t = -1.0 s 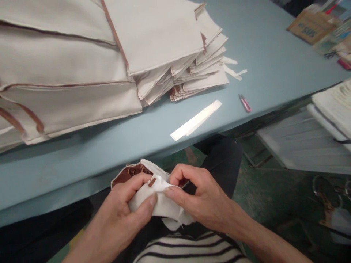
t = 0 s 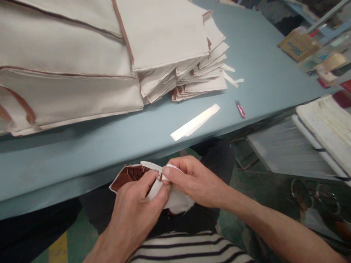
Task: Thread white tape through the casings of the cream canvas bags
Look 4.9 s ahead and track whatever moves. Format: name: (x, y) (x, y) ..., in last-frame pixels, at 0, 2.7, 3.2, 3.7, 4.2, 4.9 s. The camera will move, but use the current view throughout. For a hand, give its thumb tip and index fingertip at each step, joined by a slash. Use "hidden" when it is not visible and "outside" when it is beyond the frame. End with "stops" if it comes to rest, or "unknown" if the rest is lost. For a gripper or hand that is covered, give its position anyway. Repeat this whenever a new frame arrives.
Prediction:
cream canvas bag with brown lining: (152, 187) (182, 205) (180, 193) (189, 179) (178, 180) (179, 194)
white tape strip: (174, 175) hidden (201, 215) (202, 163) (195, 178) (193, 187)
right hand: (160, 172)/(170, 185) (244, 228)/(226, 227) (207, 203)/(208, 214) (204, 164)/(200, 176) (182, 187)/(191, 186) (178, 197)/(188, 197)

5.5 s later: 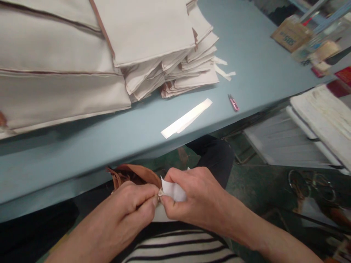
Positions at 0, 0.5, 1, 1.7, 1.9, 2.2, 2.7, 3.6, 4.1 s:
cream canvas bag with brown lining: (156, 196) (156, 208) (160, 202) (172, 209) (174, 210) (173, 208) (160, 200) (162, 198) (154, 200)
white tape strip: (174, 191) (169, 191) (171, 188) (165, 186) (168, 187) (173, 178) (168, 193) (180, 186) (171, 195)
left hand: (158, 199)/(156, 222) (155, 201)/(140, 227) (152, 201)/(156, 215) (166, 198)/(163, 216) (165, 196)/(159, 220) (163, 195)/(158, 222) (157, 185)/(152, 206) (155, 183)/(146, 208) (153, 183)/(148, 207)
right hand: (163, 193)/(168, 191) (158, 202)/(164, 196) (163, 196)/(167, 191) (146, 186)/(165, 183) (152, 181)/(170, 186) (164, 179)/(173, 184) (156, 185)/(156, 198) (174, 182)/(182, 192) (160, 192)/(169, 197)

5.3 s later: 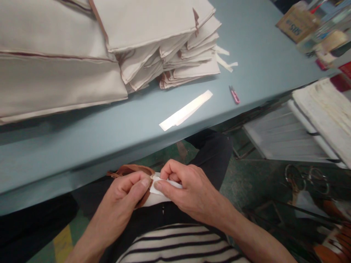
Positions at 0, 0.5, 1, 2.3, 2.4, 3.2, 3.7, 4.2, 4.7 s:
cream canvas bag with brown lining: (154, 191) (157, 187) (163, 187) (163, 188) (163, 189) (150, 180) (157, 191) (156, 207) (159, 203)
white tape strip: (167, 186) (168, 192) (174, 187) (174, 191) (174, 192) (159, 188) (171, 201) (179, 226) (174, 218)
left hand: (149, 176)/(141, 200) (150, 177)/(141, 200) (151, 170)/(144, 195) (154, 185)/(156, 192) (155, 185)/(156, 192) (153, 183)/(154, 189) (156, 187)/(160, 194) (149, 200)/(155, 207) (145, 190)/(152, 196)
right hand: (154, 184)/(164, 187) (147, 194)/(165, 184) (150, 185)/(165, 179) (148, 190)/(161, 180) (148, 191)/(161, 180) (152, 174)/(161, 179) (158, 188)/(159, 171) (152, 203)/(167, 188) (157, 188)/(169, 189)

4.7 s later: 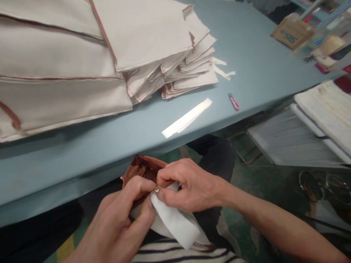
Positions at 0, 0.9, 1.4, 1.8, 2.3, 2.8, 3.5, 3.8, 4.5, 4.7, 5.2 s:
cream canvas bag with brown lining: (162, 208) (162, 206) (164, 201) (167, 200) (162, 201) (162, 199) (164, 201) (168, 209) (164, 200) (163, 198) (165, 196)
white tape strip: (177, 223) (176, 233) (185, 233) (186, 235) (187, 242) (183, 242) (192, 239) (190, 231) (176, 221) (176, 220) (185, 224)
left hand: (149, 195)/(156, 201) (146, 205)/(158, 198) (162, 205)/(157, 220) (166, 209)/(164, 223) (163, 211)/(155, 230) unknown
right hand: (160, 194)/(172, 194) (164, 198)/(169, 204) (168, 197)/(172, 206) (168, 204)/(175, 213) (174, 222)/(175, 220) (158, 215)/(177, 220) (159, 214)/(175, 208) (159, 214)/(173, 202) (151, 201)/(171, 196) (153, 201)/(172, 196) (160, 205)/(176, 204)

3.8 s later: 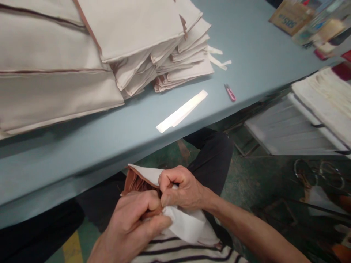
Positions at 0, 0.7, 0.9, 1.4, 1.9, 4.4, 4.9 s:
cream canvas bag with brown lining: (162, 205) (158, 195) (157, 193) (159, 192) (153, 195) (155, 192) (141, 187)
white tape strip: (184, 225) (169, 216) (170, 215) (179, 218) (177, 227) hidden hidden
left hand: (162, 206)/(148, 225) (154, 189)/(141, 213) (152, 195)/(143, 217) (152, 208)/(155, 217) (156, 208)/(139, 233) unknown
right hand: (152, 210)/(168, 197) (143, 198)/(165, 191) (145, 197)/(166, 191) (152, 201)/(170, 199) (146, 218)/(168, 210) outside/(169, 197) (188, 235)/(153, 192)

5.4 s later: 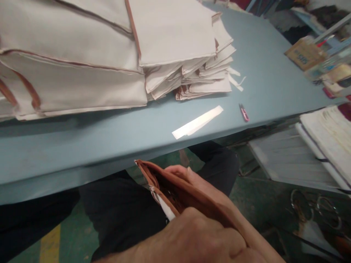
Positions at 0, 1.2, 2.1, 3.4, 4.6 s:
cream canvas bag with brown lining: (178, 199) (169, 195) (216, 196) (187, 191) (182, 193)
white tape strip: hidden (205, 225) (268, 198) hidden hidden
left hand: (238, 242)/outside (171, 206)/(147, 206) (191, 173)/(191, 186) (183, 178)/(180, 197) (175, 178)/(169, 192)
right hand: (186, 167)/(168, 170) (179, 204)/(196, 210) (243, 145)/(230, 164) (193, 175)/(195, 185) (189, 173)/(191, 182)

